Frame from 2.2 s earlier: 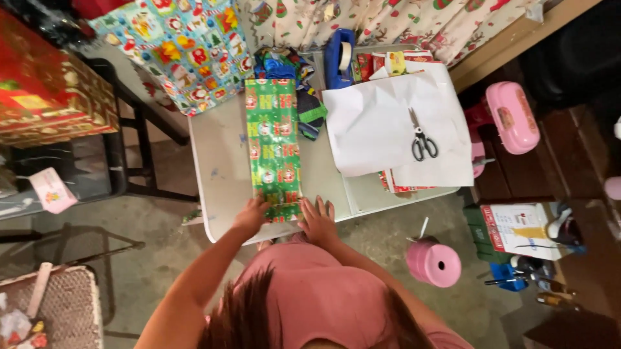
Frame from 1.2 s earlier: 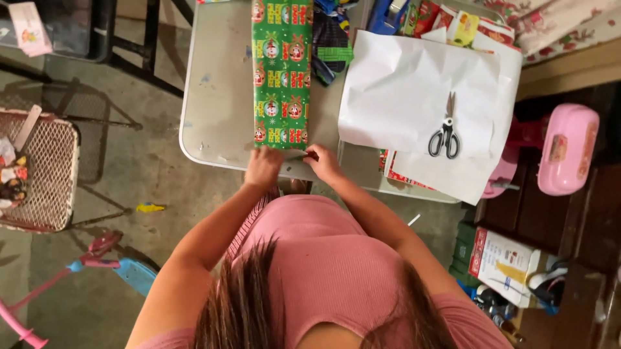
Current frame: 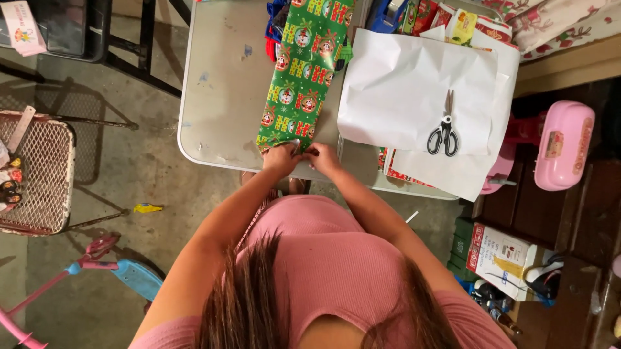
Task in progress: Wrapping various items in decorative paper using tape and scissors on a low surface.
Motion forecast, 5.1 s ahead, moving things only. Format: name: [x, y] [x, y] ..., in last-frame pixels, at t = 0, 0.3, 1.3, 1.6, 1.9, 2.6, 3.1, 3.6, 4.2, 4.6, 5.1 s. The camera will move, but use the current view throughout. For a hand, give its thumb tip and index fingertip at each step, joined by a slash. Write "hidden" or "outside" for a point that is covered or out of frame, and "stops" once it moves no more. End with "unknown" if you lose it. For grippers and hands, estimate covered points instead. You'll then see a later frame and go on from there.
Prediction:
left hand: [303, 156]/[295, 152] [299, 154]/[294, 154] [293, 164]/[286, 153] [286, 175]/[291, 161] [287, 172]/[290, 156] [287, 159]/[295, 150] [291, 164]/[297, 145] [292, 164]/[296, 150] [269, 159]/[275, 148] [260, 143]/[260, 137] [258, 148]/[261, 141]
right hand: [302, 156]/[304, 152] [300, 155]/[305, 153] [300, 156]/[308, 155] [298, 155]/[308, 155] [298, 152]/[307, 155] [300, 151]/[308, 153] [299, 149]/[302, 138] [296, 149]/[301, 136] [300, 150]/[301, 143] [293, 156]/[297, 156] [282, 165]/[268, 156]

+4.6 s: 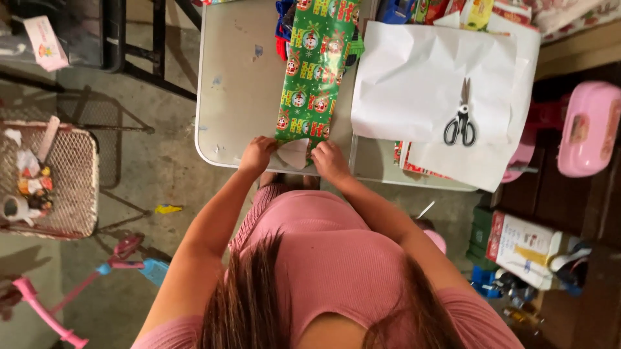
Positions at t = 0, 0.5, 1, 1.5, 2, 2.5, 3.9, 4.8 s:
left hand: [277, 144]/[277, 138] [275, 149]/[278, 142] [279, 147]/[283, 144] [280, 149]/[282, 146] [280, 150]/[277, 144] [278, 149]/[287, 146] [279, 145]/[280, 141] [280, 153]/[284, 147]
right hand: [311, 155]/[315, 155] [302, 166]/[287, 157] [300, 163]/[284, 157] [305, 152]/[299, 146] [290, 150]/[298, 148] [290, 148]/[298, 147] [300, 146]/[302, 143] [298, 153]/[302, 154]

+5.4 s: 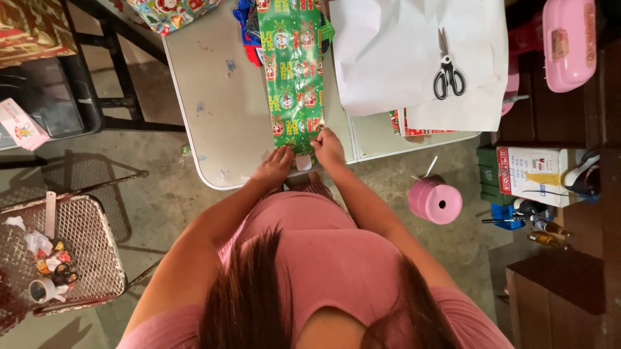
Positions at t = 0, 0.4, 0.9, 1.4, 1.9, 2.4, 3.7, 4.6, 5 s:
green Christmas wrapping paper sleeve: [293, 72] [292, 71] [293, 69] [291, 73] [292, 74] [293, 75] [293, 74] [295, 67] [305, 56]
left hand: [290, 160]/[292, 152] [296, 158]/[296, 155] [294, 160]/[294, 155] [295, 153]/[288, 154] [292, 156]/[282, 154] [294, 157]/[284, 151] [294, 158]/[301, 153] [302, 157]/[307, 152] [320, 154]/[316, 144]
right hand: [311, 142]/[319, 140] [319, 158]/[310, 151] [308, 158]/[310, 156] [304, 149]/[311, 152] [303, 149]/[313, 152] [304, 150]/[315, 149] [308, 152]/[306, 149] [347, 91]/[352, 78] outside

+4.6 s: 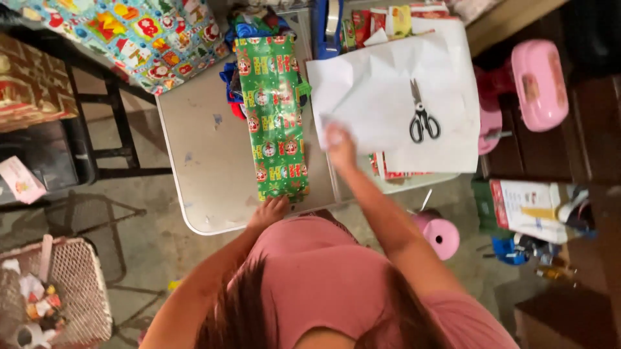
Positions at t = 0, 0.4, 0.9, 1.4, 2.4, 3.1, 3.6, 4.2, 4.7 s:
green Christmas wrapping paper sleeve: [273, 121] [282, 111] [281, 108] [283, 110] [281, 110] [277, 111] [274, 121] stops
strip of clear tape: hidden hidden hidden [340, 28] [330, 58] [299, 176] [289, 197] [289, 196] hidden
left hand: [281, 204]/[285, 199] [299, 201]/[295, 191] [296, 195]/[298, 187] [295, 196]/[297, 188] [297, 203]/[297, 191] [286, 192]/[291, 188] [287, 189]/[286, 195] [293, 199]/[286, 199] [285, 195]/[281, 197]
right hand: [325, 139]/[330, 127] [335, 21]/[337, 28] [326, 18]/[331, 29] [342, 30]/[346, 34] [317, 70]/[320, 73] [302, 173]/[303, 177] [291, 201]/[304, 194] [286, 199]/[306, 196] [282, 198]/[301, 194]

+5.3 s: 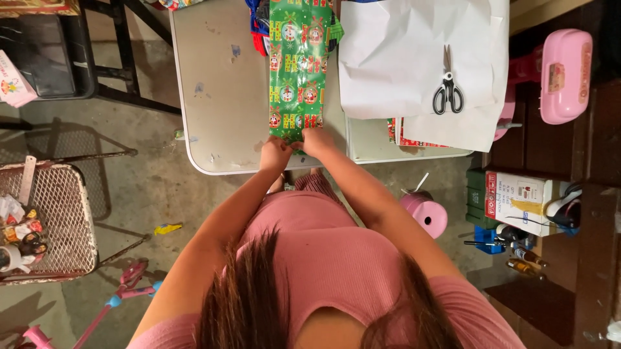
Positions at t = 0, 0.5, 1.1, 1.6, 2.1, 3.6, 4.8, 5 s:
green Christmas wrapping paper sleeve: [298, 66] [298, 67] [300, 69] [299, 72] [299, 70] [286, 132] [279, 118] [282, 116]
left hand: [291, 146]/[285, 150] [289, 147]/[285, 152] [294, 148]/[286, 152] [293, 149]/[280, 151] [290, 136]/[287, 143] [223, 170]/[229, 165] [268, 156]/[246, 145] [268, 151]/[247, 140]
right hand: [288, 147]/[305, 144] [308, 147]/[326, 139] [296, 146]/[305, 142] [294, 151]/[306, 146] [291, 149]/[305, 146] [332, 66]/[336, 60] outside outside

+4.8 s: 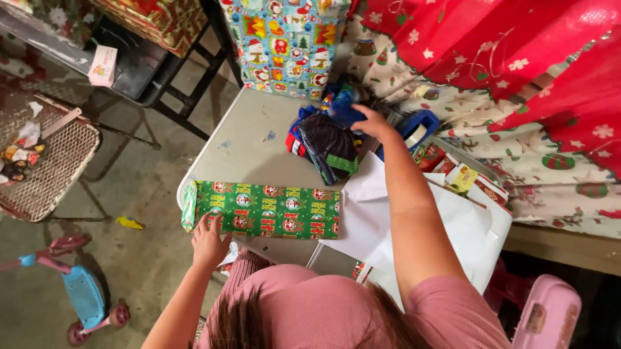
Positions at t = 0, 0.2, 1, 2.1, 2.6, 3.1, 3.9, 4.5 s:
green Christmas wrapping paper sleeve: [262, 210] [264, 211] [257, 227] stops
blue Captain America shirt: [346, 103] [348, 103] [339, 139] [298, 209] [284, 224] [230, 189] [242, 184] [245, 178]
blue superhero print shorts: hidden hidden hidden hidden hidden [281, 248] [285, 236] [293, 232]
left hand: [231, 235]/[220, 215] [233, 232]/[223, 213] [287, 187]/[269, 161] [288, 201]/[294, 184] [287, 232]/[303, 203] [214, 251]/[222, 248] [232, 193]/[223, 159] [275, 271]/[287, 233]
right hand: [347, 128]/[351, 106] [359, 104]/[379, 102] [357, 139]/[365, 132] [289, 246]/[326, 237] [287, 226]/[309, 209] [239, 223]/[235, 220] [294, 241]/[309, 229] [302, 237]/[312, 238]

